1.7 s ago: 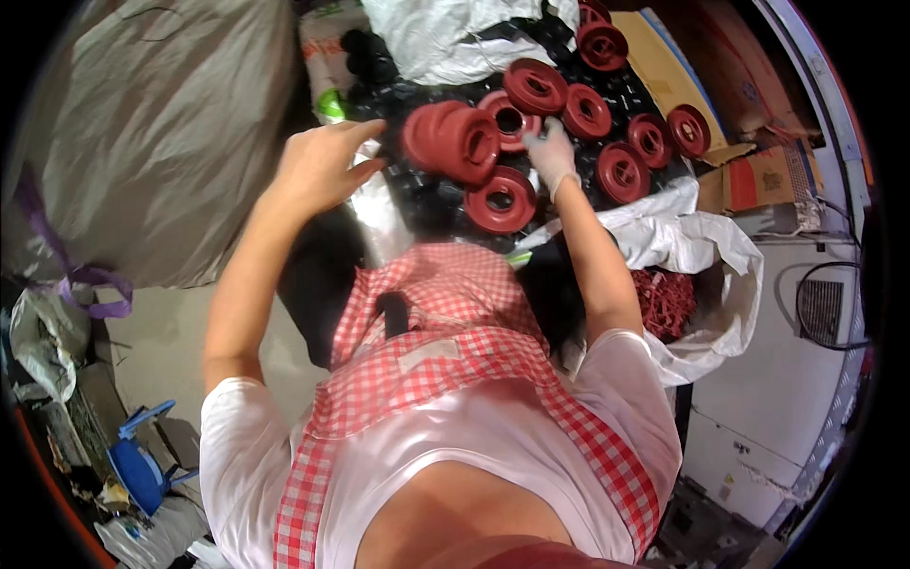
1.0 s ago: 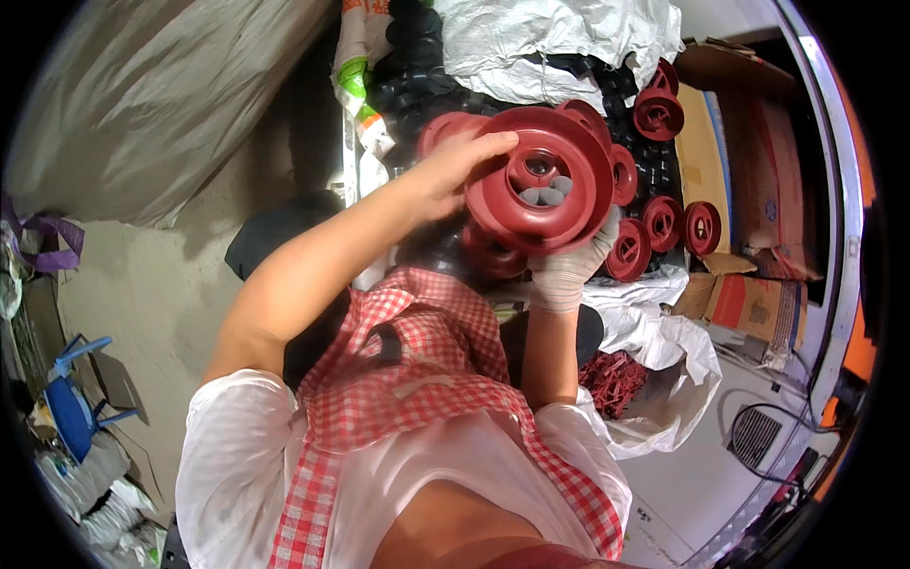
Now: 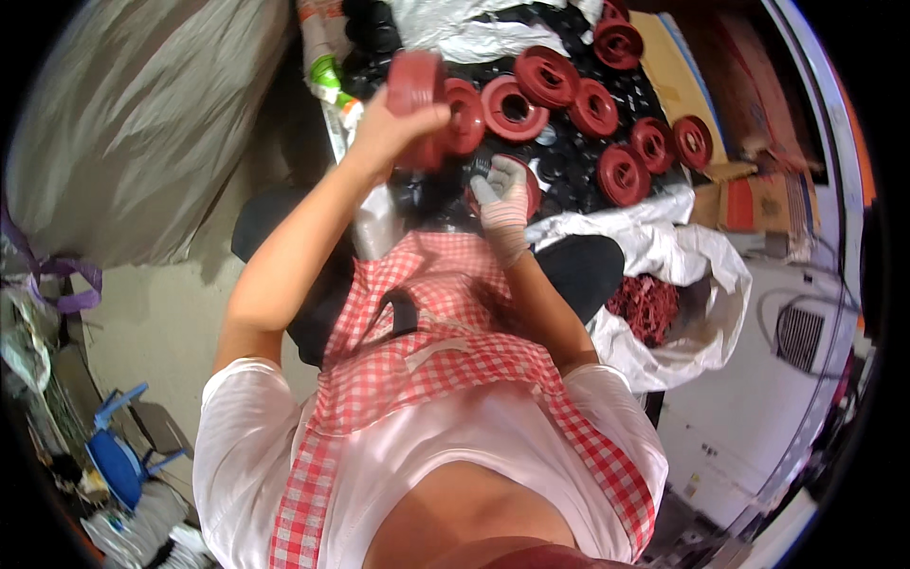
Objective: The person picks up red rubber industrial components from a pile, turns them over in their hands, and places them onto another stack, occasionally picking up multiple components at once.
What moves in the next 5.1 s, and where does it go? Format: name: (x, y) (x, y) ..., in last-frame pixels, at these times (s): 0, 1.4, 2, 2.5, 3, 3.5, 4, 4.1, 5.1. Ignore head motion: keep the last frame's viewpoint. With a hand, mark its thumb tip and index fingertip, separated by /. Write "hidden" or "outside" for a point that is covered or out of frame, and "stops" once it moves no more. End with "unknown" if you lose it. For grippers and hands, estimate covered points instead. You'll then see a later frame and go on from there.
red round wheel-shaped component: (415, 108) (480, 179) (467, 180) (430, 199) (435, 237) stops
red round wheel-shaped component: (509, 191) (509, 191) (509, 191) (503, 187) (441, 145) (464, 160) (470, 177) (466, 176) (452, 199)
left hand: (446, 113)/(435, 85) (480, 229)/(486, 179) (474, 227)/(468, 174) (422, 180)/(409, 164) (450, 149)/(454, 139) (476, 201)/(470, 157) (478, 217)/(481, 172) (476, 216)/(477, 172) (480, 184)/(475, 174)
right hand: (472, 183)/(488, 161) (480, 209)/(475, 174) (493, 176)/(456, 179) (483, 218)/(488, 183) (524, 150)/(535, 138) (475, 191)/(489, 161) (479, 198)/(475, 173) (476, 201)/(466, 179) (465, 221)/(465, 186)

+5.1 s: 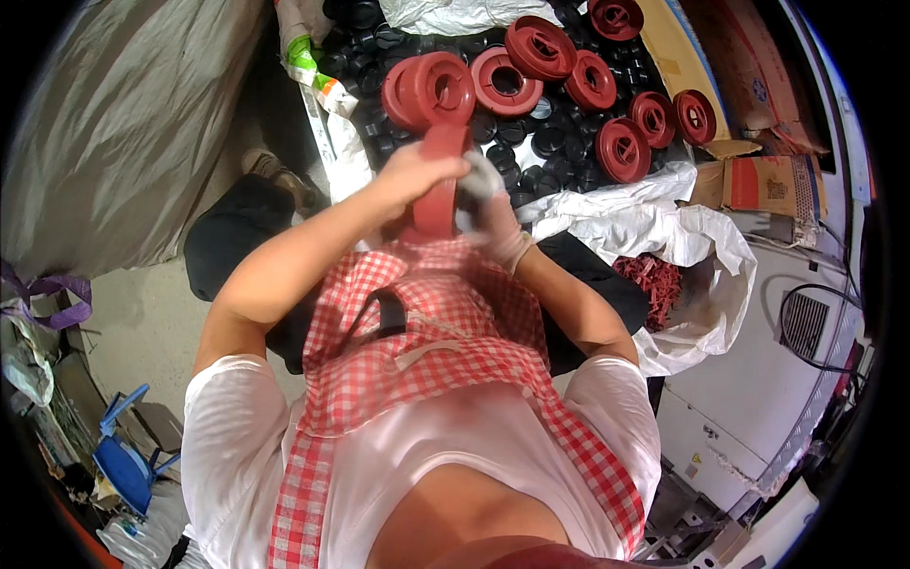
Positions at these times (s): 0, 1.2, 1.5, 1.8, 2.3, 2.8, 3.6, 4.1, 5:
red round wheel-shaped component: (439, 179) (461, 157) (446, 185) (462, 159) (446, 165) (439, 217) stops
red round wheel-shaped component: (442, 91) (442, 91) (442, 91) (442, 91) (442, 91) (443, 89) (469, 129) (453, 186) (475, 146)
left hand: (468, 163)/(463, 152) (467, 197)/(461, 133) (467, 190)/(466, 154) (471, 201)/(460, 131) (454, 192)/(437, 133) (453, 170)/(471, 138) (485, 174)/(472, 123) (476, 169)/(488, 146) (479, 182)/(478, 140)
right hand: (454, 202)/(453, 165) (474, 170)/(452, 168) (460, 201)/(453, 168) (460, 207)/(460, 168) (454, 195)/(453, 182) (524, 187)/(531, 177) (481, 135)/(475, 113) (478, 213)/(461, 192) (472, 196)/(471, 150)

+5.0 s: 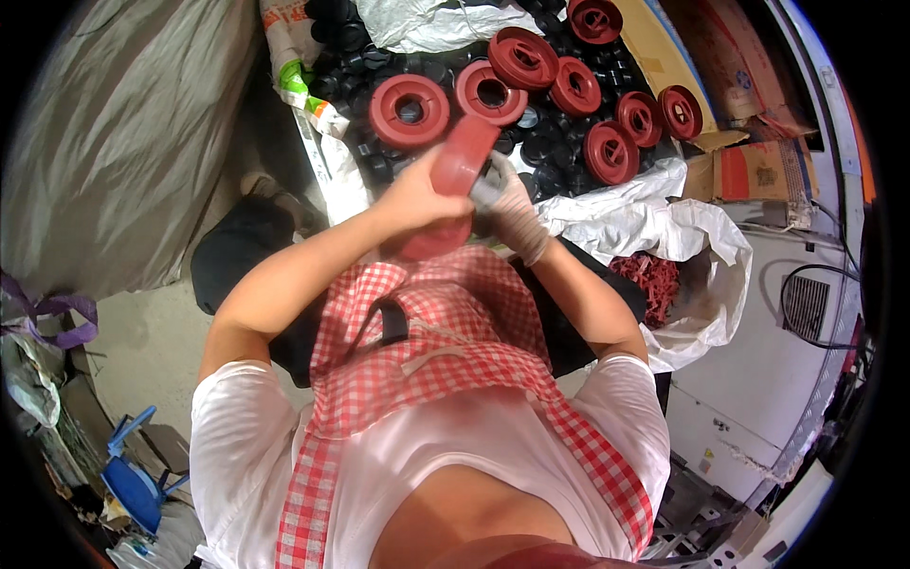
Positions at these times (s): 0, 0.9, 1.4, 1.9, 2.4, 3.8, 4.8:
red round wheel-shaped component: (464, 159) (466, 156) (455, 152) (449, 206) (449, 201) hidden hidden
red round wheel-shaped component: (409, 111) (409, 111) (409, 111) (409, 108) (413, 95) (478, 167) (472, 145)
left hand: (468, 193)/(466, 153) (468, 203)/(462, 141) (466, 197)/(456, 138) (431, 156)/(442, 129) (410, 121)/(406, 80) (486, 210)/(482, 153) (482, 208)/(466, 131)
right hand: (463, 207)/(459, 163) (457, 205)/(457, 158) (462, 184)/(471, 168) (550, 184)/(546, 177) (467, 202)/(476, 198) (472, 216)/(471, 172) (477, 193)/(462, 154)

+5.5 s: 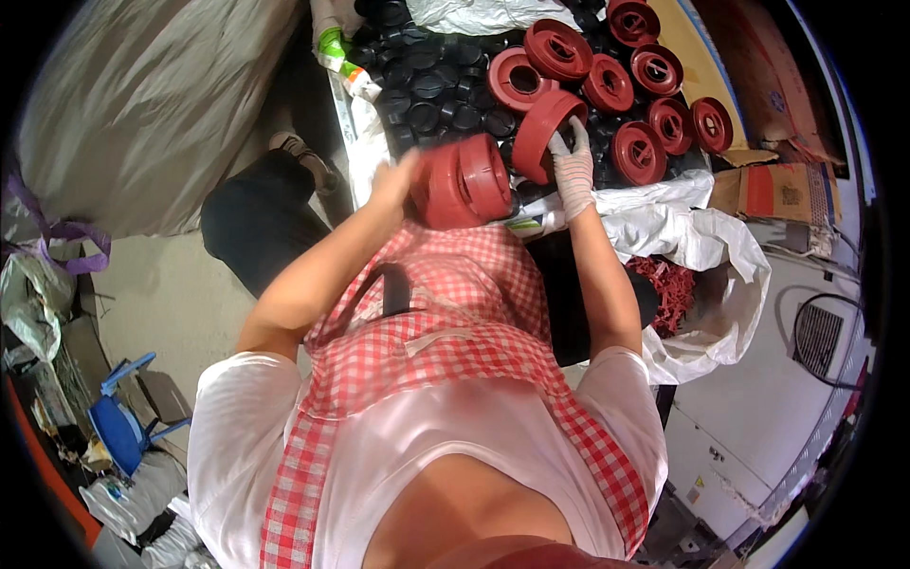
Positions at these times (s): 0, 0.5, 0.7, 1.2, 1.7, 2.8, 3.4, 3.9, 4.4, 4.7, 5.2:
red round wheel-shaped component: (427, 188) (443, 175) (434, 96) hidden hidden hidden hidden hidden hidden hidden hidden
red round wheel-shaped component: (452, 184) (473, 173) (484, 109) hidden hidden hidden hidden hidden hidden hidden hidden
red round wheel-shaped component: (483, 178) (501, 170) (535, 126) hidden hidden hidden hidden hidden hidden hidden hidden
red round wheel-shaped component: (549, 134) (533, 167) (581, 142) hidden hidden hidden hidden hidden hidden hidden hidden
red round wheel-shaped component: (638, 152) (638, 152) (638, 152) (638, 152) (638, 152) (539, 93) (437, 113) stops
red round wheel-shaped component: (557, 50) (557, 50) (557, 50) (557, 50) (557, 50) (557, 50) (558, 33) (501, 61) (446, 51) stops
red round wheel-shaped component: (607, 83) (607, 83) (607, 83) (607, 83) (607, 83) (607, 83) (607, 83) (607, 77) (527, 76) (552, 53) (539, 71)
left hand: (427, 142)/(415, 147) (465, 186)/(450, 163) (451, 194)/(407, 96) unknown
right hand: (547, 135)/(562, 122) (529, 168)/(522, 150) (520, 176)/(533, 138) unknown

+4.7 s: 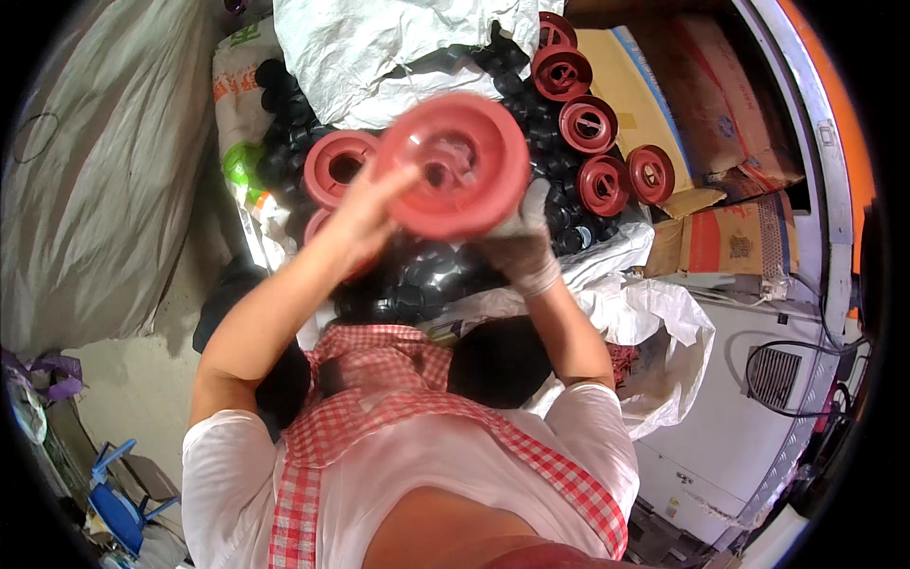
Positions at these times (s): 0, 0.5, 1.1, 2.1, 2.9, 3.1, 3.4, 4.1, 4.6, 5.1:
red round wheel-shaped component: (452, 166) (441, 183) (411, 205) (432, 271) stops
red round wheel-shaped component: (603, 185) (603, 185) (604, 187) (405, 186) (399, 176) stops
red round wheel-shaped component: (650, 174) (650, 174) (650, 174) (650, 174) (476, 231) (467, 224) (476, 246) (434, 201) (441, 186) (441, 186)
red round wheel-shaped component: (553, 34) (553, 34) (553, 34) (553, 34) (553, 34) (553, 34) (553, 34) (553, 34) (556, 32) (581, 140)
left hand: (406, 160)/(408, 146) (416, 192)/(410, 173) (395, 210)/(370, 174) (392, 183)/(378, 168) (431, 190)/(453, 185) (429, 199)/(442, 183) (438, 219)/(455, 198) (389, 210)/(371, 172) (379, 222)/(368, 199) (379, 227)/(374, 199)
right hand: (502, 188)/(499, 157) (525, 187)/(492, 159) (575, 200)/(599, 175) (529, 203)/(528, 188) (576, 235)/(515, 198) (574, 249)/(476, 205) (561, 286)/(522, 232) (630, 264)/(636, 262) (548, 41)/(555, 36) (576, 146)/(582, 147)

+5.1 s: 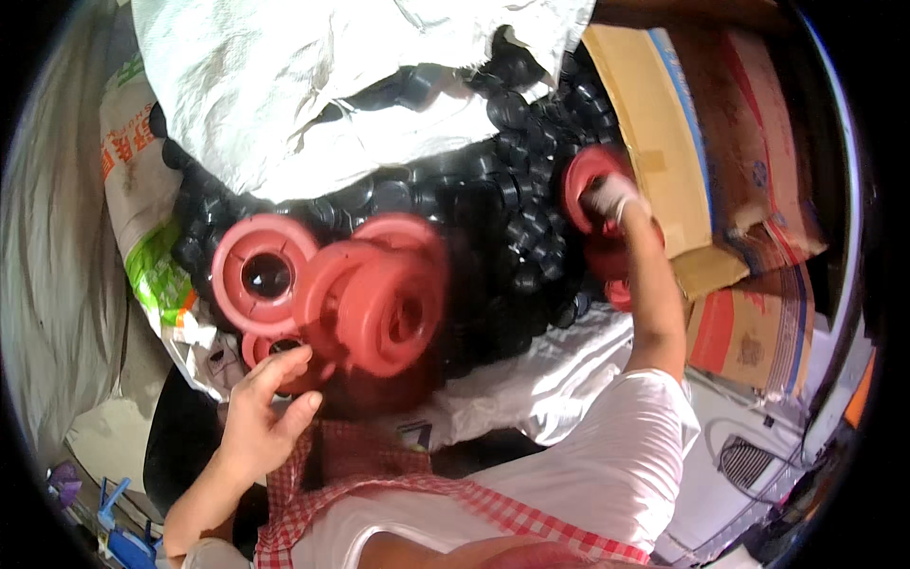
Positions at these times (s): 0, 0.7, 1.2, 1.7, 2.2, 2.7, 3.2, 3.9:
red round wheel-shaped component: (613, 250) (613, 250) (613, 250) (586, 218) (379, 419) (415, 421) (407, 352) hidden
red round wheel-shaped component: (597, 188) (433, 562) (398, 480) (402, 394) (409, 405) (417, 417) (425, 430) hidden
red round wheel-shaped component: (621, 290) (621, 290) (621, 290) (621, 290) (621, 290) (621, 290) (610, 257) (435, 536)
left hand: (316, 398)/(304, 352) (389, 510)/(417, 447) (376, 466)/(377, 388) (363, 382)/(326, 306) (379, 440)/(348, 332) (373, 444)/(335, 327) (364, 384)/(270, 294) (381, 474)/(372, 372)
right hand: (587, 192)/(594, 189) (556, 552)/(466, 492) (496, 509)/(433, 438) (603, 223)/(634, 233) (531, 483)/(509, 413) (494, 434)/(484, 379) (591, 275)/(597, 268) (527, 566)/(441, 457)

